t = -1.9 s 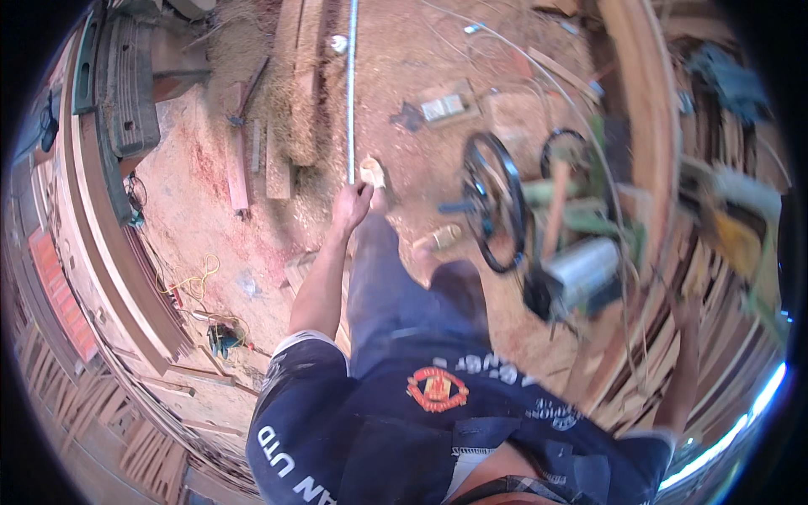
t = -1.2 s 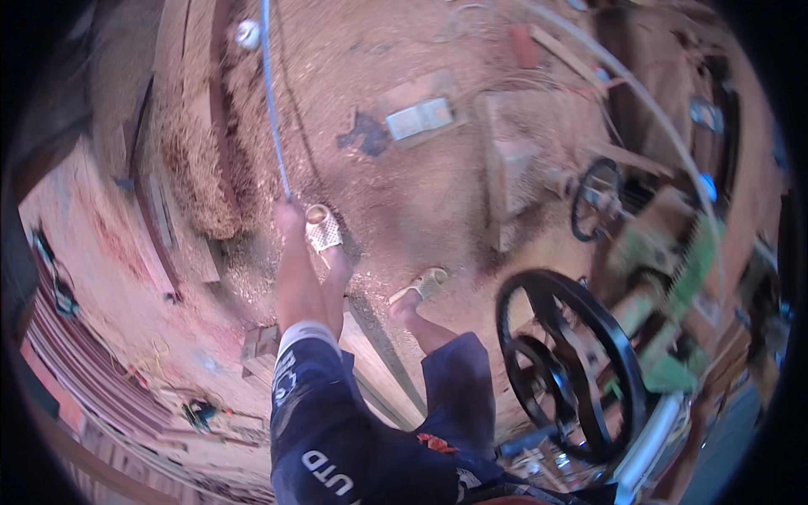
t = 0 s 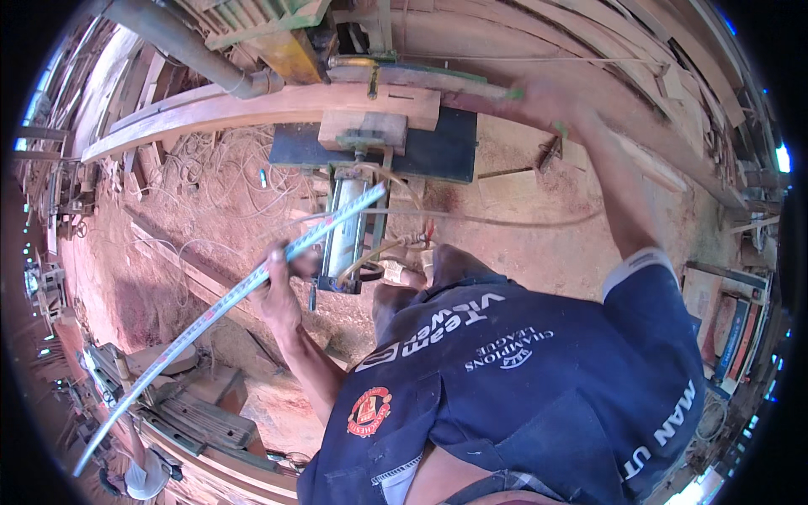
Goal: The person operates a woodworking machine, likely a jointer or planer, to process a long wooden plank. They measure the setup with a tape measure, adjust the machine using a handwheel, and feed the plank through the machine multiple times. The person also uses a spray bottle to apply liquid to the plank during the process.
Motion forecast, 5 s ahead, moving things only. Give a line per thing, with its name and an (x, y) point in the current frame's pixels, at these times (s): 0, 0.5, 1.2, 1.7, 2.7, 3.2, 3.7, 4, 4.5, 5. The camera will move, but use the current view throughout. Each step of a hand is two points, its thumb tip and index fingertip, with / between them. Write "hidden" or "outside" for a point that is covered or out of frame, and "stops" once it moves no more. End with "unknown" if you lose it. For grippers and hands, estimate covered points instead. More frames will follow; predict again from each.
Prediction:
measuring tape strip: (221, 307) (245, 71) outside outside outside outside outside outside (259, 27) (210, 329)
green air blow gun: (537, 107) (642, 117) (561, 259) (487, 276) (435, 284) (434, 280) (432, 277) (445, 273) (546, 268) (481, 157)
left hand: (275, 250)/(287, 238) (405, 81)/(396, 94) (405, 39)/(385, 43) (403, 31)/(379, 30) (404, 55)/(380, 41) (401, 51)/(374, 35) (400, 51)/(371, 36) (398, 53)/(374, 40) (371, 67)/(362, 75) (243, 338)/(247, 338)
right hand: (497, 102)/(518, 95) (500, 147)/(498, 170) (521, 268)/(509, 274) (463, 291)/(454, 285) (420, 302)/(417, 293) (418, 298)/(416, 287) (421, 299)/(417, 287) (430, 298)/(425, 286) (534, 270)/(522, 267) (528, 158)/(467, 152)

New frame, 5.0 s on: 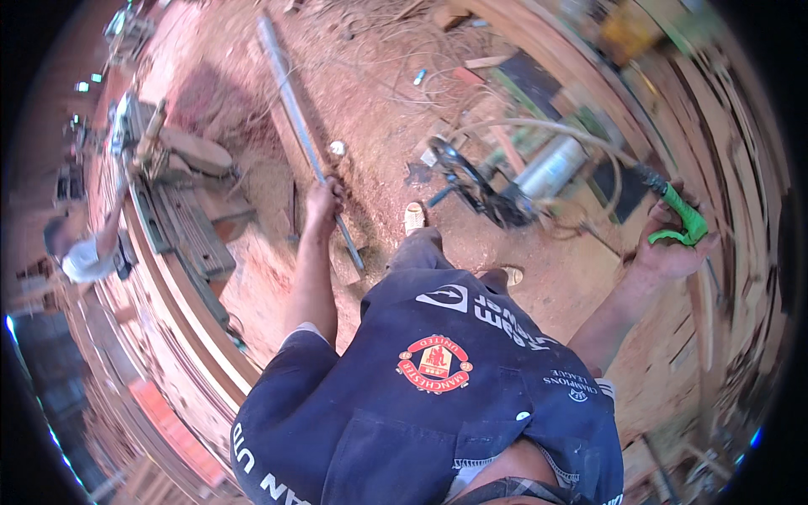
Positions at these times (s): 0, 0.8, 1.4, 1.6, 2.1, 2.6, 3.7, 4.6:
measuring tape strip: (307, 143) (338, 200) (309, 235) (294, 215) (283, 169) stops
green air blow gun: (682, 217) outside (333, 103) (297, 107) (171, 105) (140, 97) (160, 99) (160, 99)
large black handwheel: (462, 181) (462, 181) (462, 181) (462, 181) (462, 181) (462, 181) (462, 181) (474, 198)
left hand: (333, 177)/(337, 180) (332, 270)/(338, 269) (307, 282)/(299, 285) (290, 213)/(275, 211) (212, 120)/(211, 122) (161, 109)/(159, 118) (436, 152)/(447, 135) (464, 190)/(466, 174)
right hand: (717, 243)/(697, 208) outside (344, 96)/(348, 91) (319, 109)/(319, 105) (251, 108)/(257, 100) (406, 145)/(416, 153) (500, 264)/(525, 274) (477, 222)/(490, 221)

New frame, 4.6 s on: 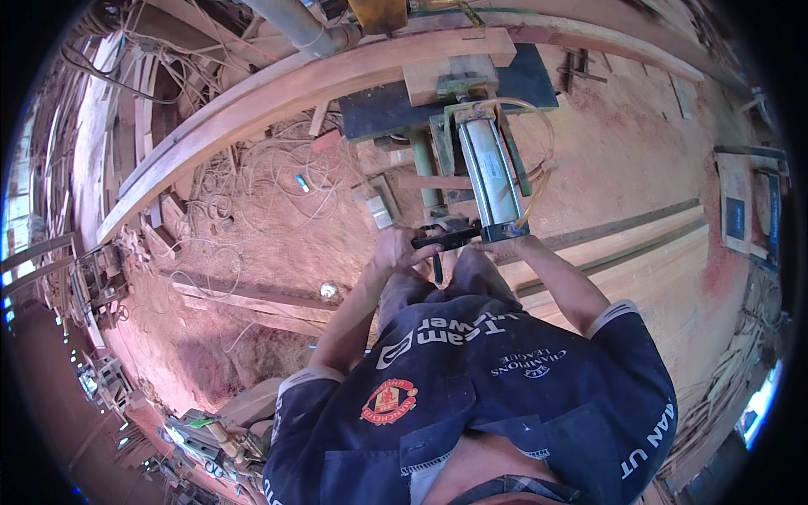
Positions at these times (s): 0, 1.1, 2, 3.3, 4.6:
right hand: (471, 244)/(476, 229) (462, 249)/(484, 235) (468, 259)/(487, 245) (463, 253)/(478, 237) (456, 255)/(469, 235)

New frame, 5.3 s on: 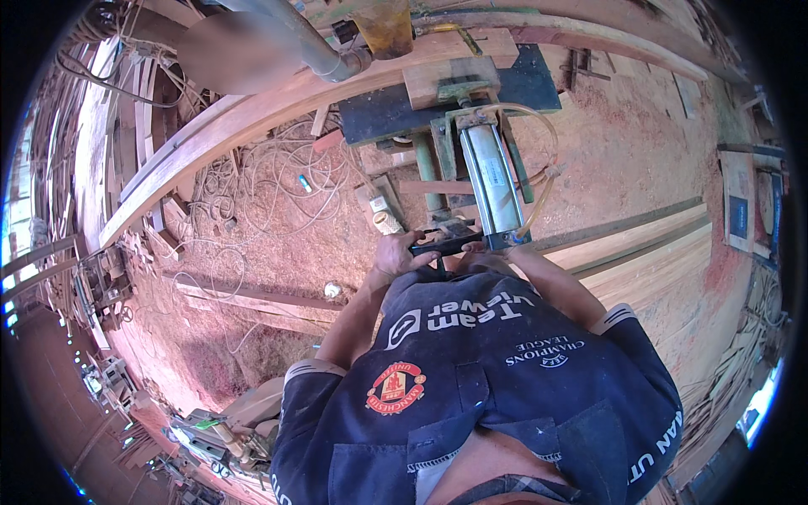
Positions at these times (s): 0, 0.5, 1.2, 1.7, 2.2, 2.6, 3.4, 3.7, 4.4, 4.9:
large black handwheel: (449, 244) (449, 243) (448, 244) (449, 243) (449, 243) (448, 241) (440, 238) (444, 234) (436, 235) (434, 232)
left hand: (436, 256)/(422, 238) (436, 257)/(422, 238) (436, 258)/(422, 238) (436, 257)/(422, 237) (437, 255)/(423, 235) (437, 255)/(423, 234) (425, 249)/(415, 235) (417, 250)/(406, 238) (410, 250)/(404, 242) (421, 247)/(403, 241)
right hand: (461, 261)/(472, 240) (461, 261)/(471, 240) (460, 261)/(468, 238) (457, 260)/(464, 237) (458, 257)/(464, 234) (459, 257)/(463, 233) (452, 236)/(449, 229) (442, 233)/(439, 229) (445, 232)/(444, 228) (449, 234)/(454, 223)

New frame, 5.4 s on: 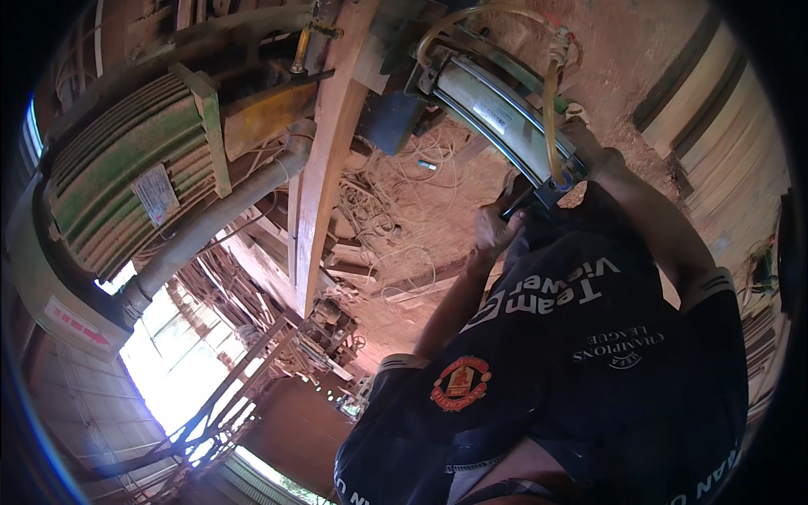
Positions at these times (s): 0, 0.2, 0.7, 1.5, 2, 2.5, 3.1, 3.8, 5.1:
large black handwheel: (533, 183) (535, 190) (537, 203) (542, 203) (540, 202) (540, 195) (540, 189) (544, 191) (545, 195)
left hand: (527, 213)/(518, 201) (528, 221)/(519, 203) (524, 241)/(515, 226) (527, 241)/(517, 224) (527, 236)/(519, 218) (519, 228)/(518, 205) (533, 209)/(520, 203) (535, 214)/(521, 201) (533, 217)/(521, 205)
right hand: (554, 174)/(550, 148) (558, 182)/(550, 154) (557, 179)/(548, 159) (561, 175)/(551, 157) (560, 185)/(548, 155) (546, 181)/(542, 172) (550, 185)/(554, 166) (547, 169)/(540, 153) (549, 178)/(538, 153)

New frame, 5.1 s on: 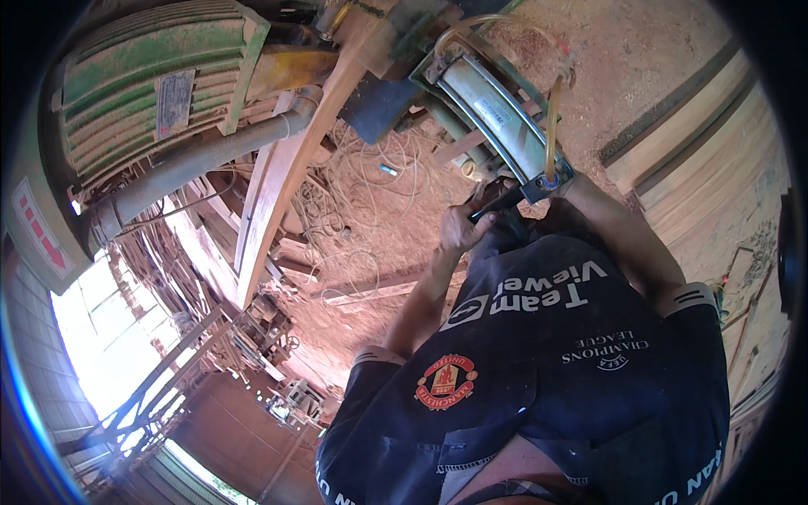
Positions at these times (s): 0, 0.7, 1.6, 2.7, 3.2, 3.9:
gray plastic bottle with nozzle: hidden (250, 49) (250, 49) (210, 118) (189, 227) (152, 200)
left hand: (495, 215)/(485, 206) (435, 231)/(431, 219) (259, 73)/(257, 73) (216, 121)/(205, 116) (196, 240)/(177, 216) (163, 198)/(147, 179)
right hand: (513, 185)/(506, 163) (538, 167)/(554, 135) (494, 174)/(498, 177) (485, 198)/(485, 198) (517, 222)/(520, 223) (480, 227)/(483, 228)

